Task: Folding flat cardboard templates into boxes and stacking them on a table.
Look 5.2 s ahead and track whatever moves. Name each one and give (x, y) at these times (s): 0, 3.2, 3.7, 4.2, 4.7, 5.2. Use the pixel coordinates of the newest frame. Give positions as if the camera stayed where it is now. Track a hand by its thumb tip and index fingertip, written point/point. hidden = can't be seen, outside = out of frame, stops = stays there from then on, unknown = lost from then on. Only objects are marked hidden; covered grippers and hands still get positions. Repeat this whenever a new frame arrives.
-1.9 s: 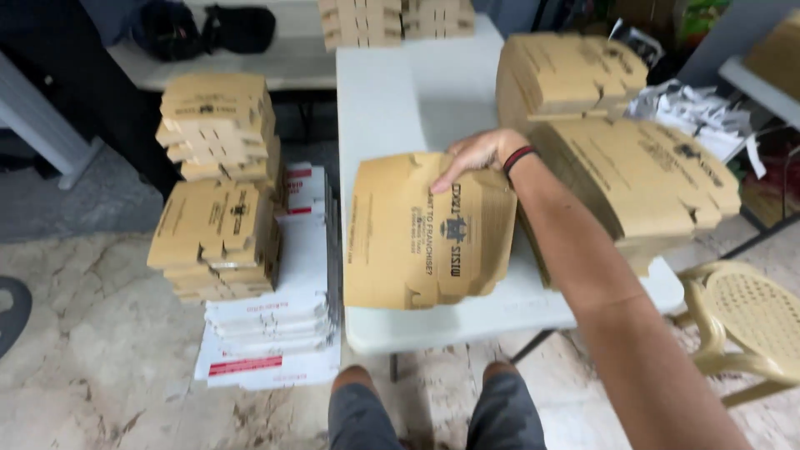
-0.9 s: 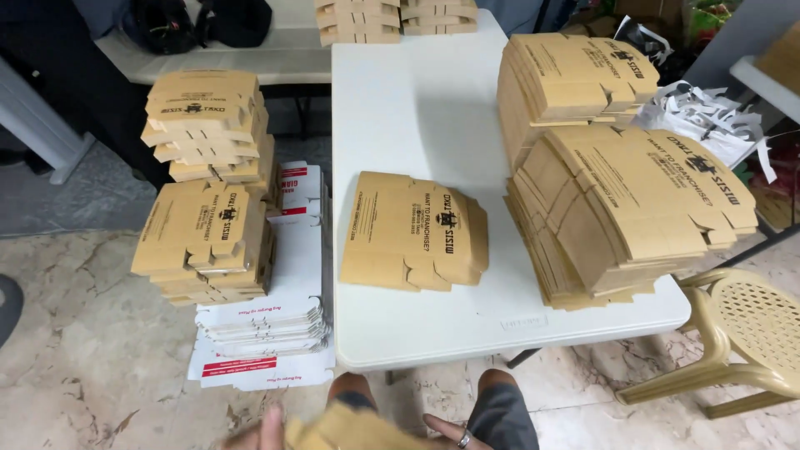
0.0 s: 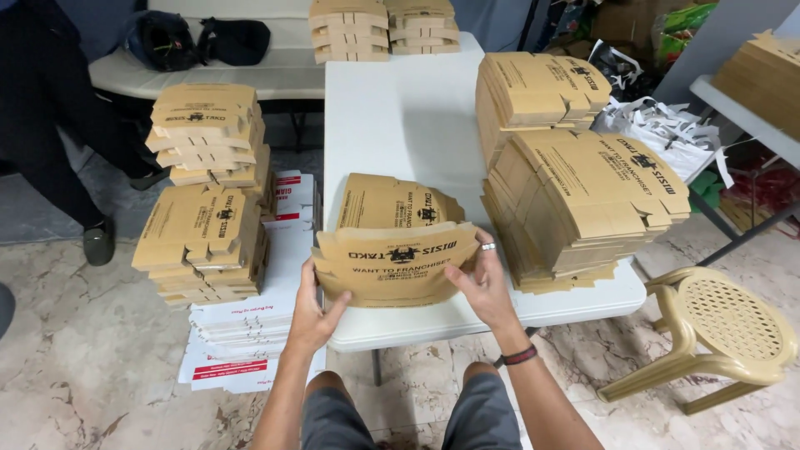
small bundle of brown cardboard templates: (398, 205) (368, 233) (354, 221) (366, 198) (359, 186) (359, 186)
thick bundle of brown cardboard templates: (395, 265) hidden hidden hidden (450, 270) (406, 259)
left hand: (349, 294)/(328, 252) (323, 242)/(309, 243) (309, 197)/(301, 188) (331, 164)/(332, 157) (359, 255)/(368, 199) (359, 262)/(353, 231)

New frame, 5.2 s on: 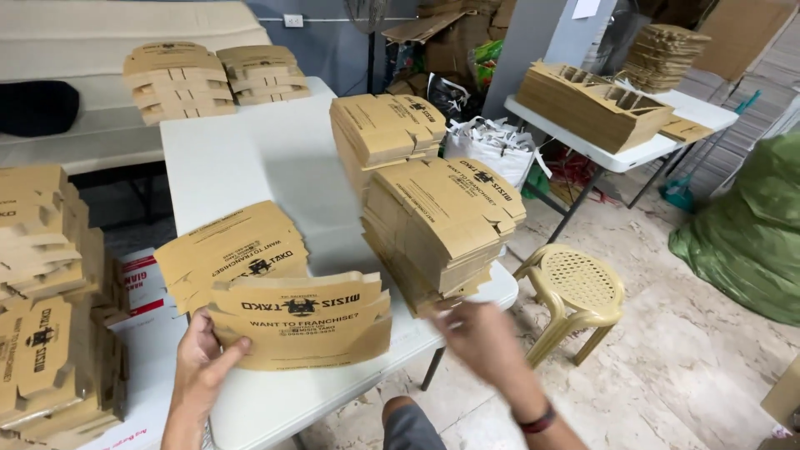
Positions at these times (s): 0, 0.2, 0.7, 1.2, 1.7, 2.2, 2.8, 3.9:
thick bundle of brown cardboard templates: (302, 321) (309, 325) (313, 320) (315, 321) (316, 322) (318, 322) (317, 323) (280, 334)
thin bundle of brown cardboard templates: (450, 198) (450, 198) (452, 200) (454, 199) (452, 200) (457, 187) (354, 191) hidden
left hand: (248, 342)/(234, 309) (257, 338)/(238, 304) (258, 336)/(238, 301) (259, 338)/(235, 301) (259, 338)/(236, 301) (260, 341)/(228, 295) (259, 348)/(230, 308) (225, 399)/(177, 348)
right hand: (428, 311)/(428, 308) (492, 183)/(523, 190) (481, 196)/(510, 195) (481, 197)/(512, 182) (482, 201)/(516, 187) (486, 168)/(492, 168) (403, 174)/(385, 158) (333, 325)/(344, 253)

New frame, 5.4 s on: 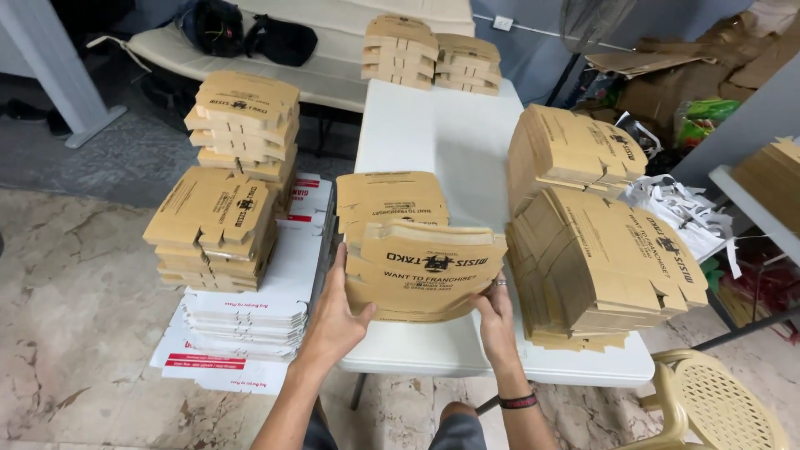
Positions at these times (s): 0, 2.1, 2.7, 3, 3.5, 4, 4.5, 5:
thick bundle of brown cardboard templates: (422, 273) (394, 426) outside outside outside outside outside outside
left hand: (374, 312)/(343, 246) outside/(384, 440) outside outside/(226, 439) (320, 387)/(300, 447) (336, 393)/(327, 428) (321, 386)/(290, 426) (320, 402)/(301, 442)
right hand: (473, 293)/(494, 253) (434, 397)/(449, 357) (378, 422)/(382, 408) outside/(370, 433) outside/(339, 432) outside/(352, 422) (324, 440)/(350, 420) outside

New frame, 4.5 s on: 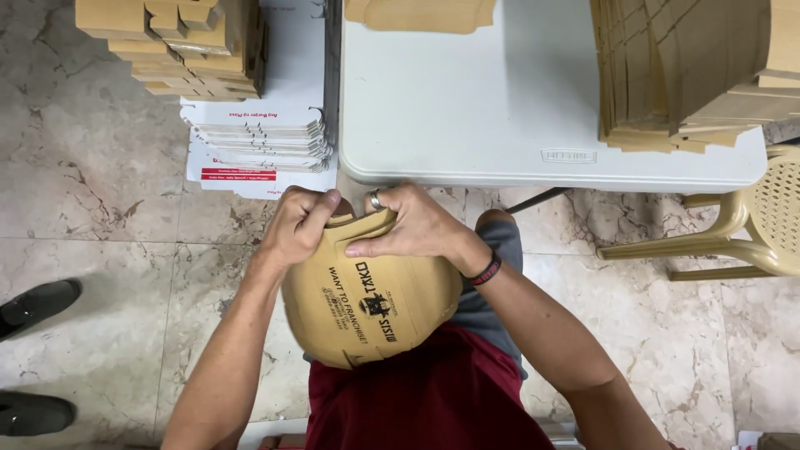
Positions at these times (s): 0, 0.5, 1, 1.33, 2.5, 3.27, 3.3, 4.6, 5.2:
thick bundle of brown cardboard templates: (371, 294) (369, 310) (363, 315) (364, 318) (354, 334) (359, 324) (359, 324) (354, 323) (351, 325)
left hand: (338, 202)/(311, 241) (338, 219)/(326, 255) (327, 231)/(307, 269) (308, 237)/(296, 278) (253, 272)/(268, 309) (262, 267)/(268, 305) stops
right hand: (346, 258)/(372, 238) (338, 279)/(369, 267) (338, 296)/(364, 265) (333, 296)/(361, 260) (406, 335)/(388, 324) (403, 331)/(380, 308) (402, 331)/(380, 308) (400, 304)/(377, 300) (397, 341)/(376, 311)

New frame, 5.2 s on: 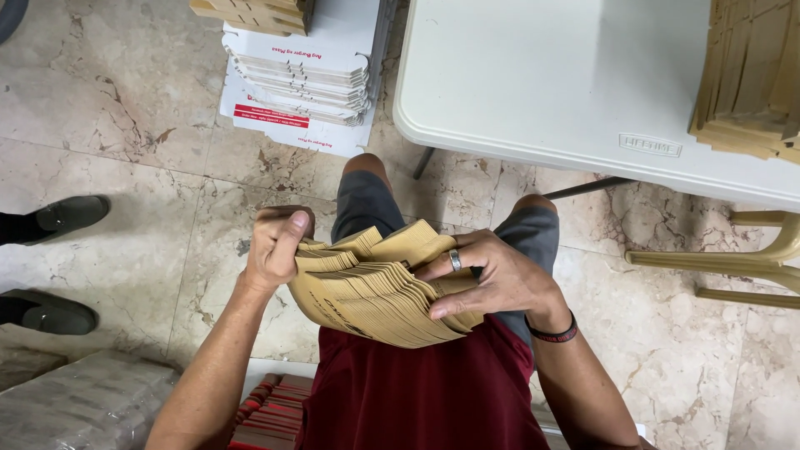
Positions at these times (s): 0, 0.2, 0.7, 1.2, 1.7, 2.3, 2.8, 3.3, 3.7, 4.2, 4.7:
left hand: (300, 216)/(297, 255) (299, 216)/(295, 255) (304, 214)/(300, 253) (304, 214)/(301, 252) (306, 213)/(300, 251) (305, 215)/(298, 254) (314, 216)/(300, 252) stops
right hand: (432, 316)/(415, 281) (432, 315)/(415, 282) (430, 321)/(402, 269) (427, 311)/(408, 278) (430, 286)/(404, 251) (425, 315)/(410, 272) (429, 287)/(404, 258) (422, 317)/(406, 260) (421, 313)/(403, 262) (427, 266)/(397, 263) (414, 316)/(398, 270)

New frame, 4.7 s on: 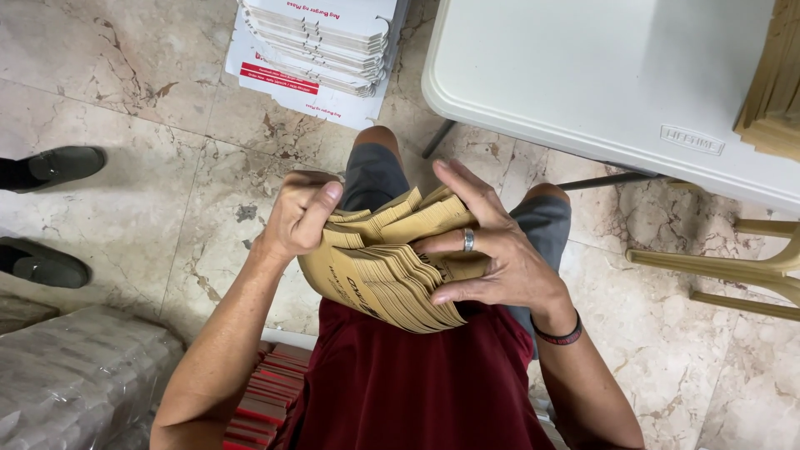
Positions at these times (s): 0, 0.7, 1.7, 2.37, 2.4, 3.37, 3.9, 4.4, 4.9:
thick bundle of brown cardboard templates: (392, 262) (386, 263) (384, 260) (385, 262) (385, 262) (402, 250) (423, 233) (472, 227) (556, 218)
bundle of brown printed cardboard templates: hidden hidden hidden hidden hidden hidden (349, 275) outside outside
left hand: (337, 188)/(308, 219) (339, 187)/(309, 220) (341, 188)/(311, 221) (348, 186)/(317, 218) (348, 186)/(317, 218) (395, 211)/(391, 203) (413, 230)/(418, 197) unknown
right hand: (432, 299)/(419, 249) (443, 272)/(415, 255) (433, 251)/(410, 231) (423, 304)/(412, 253) (424, 303)/(412, 254) (418, 276)/(435, 274) (432, 311)/(443, 281) outside outside

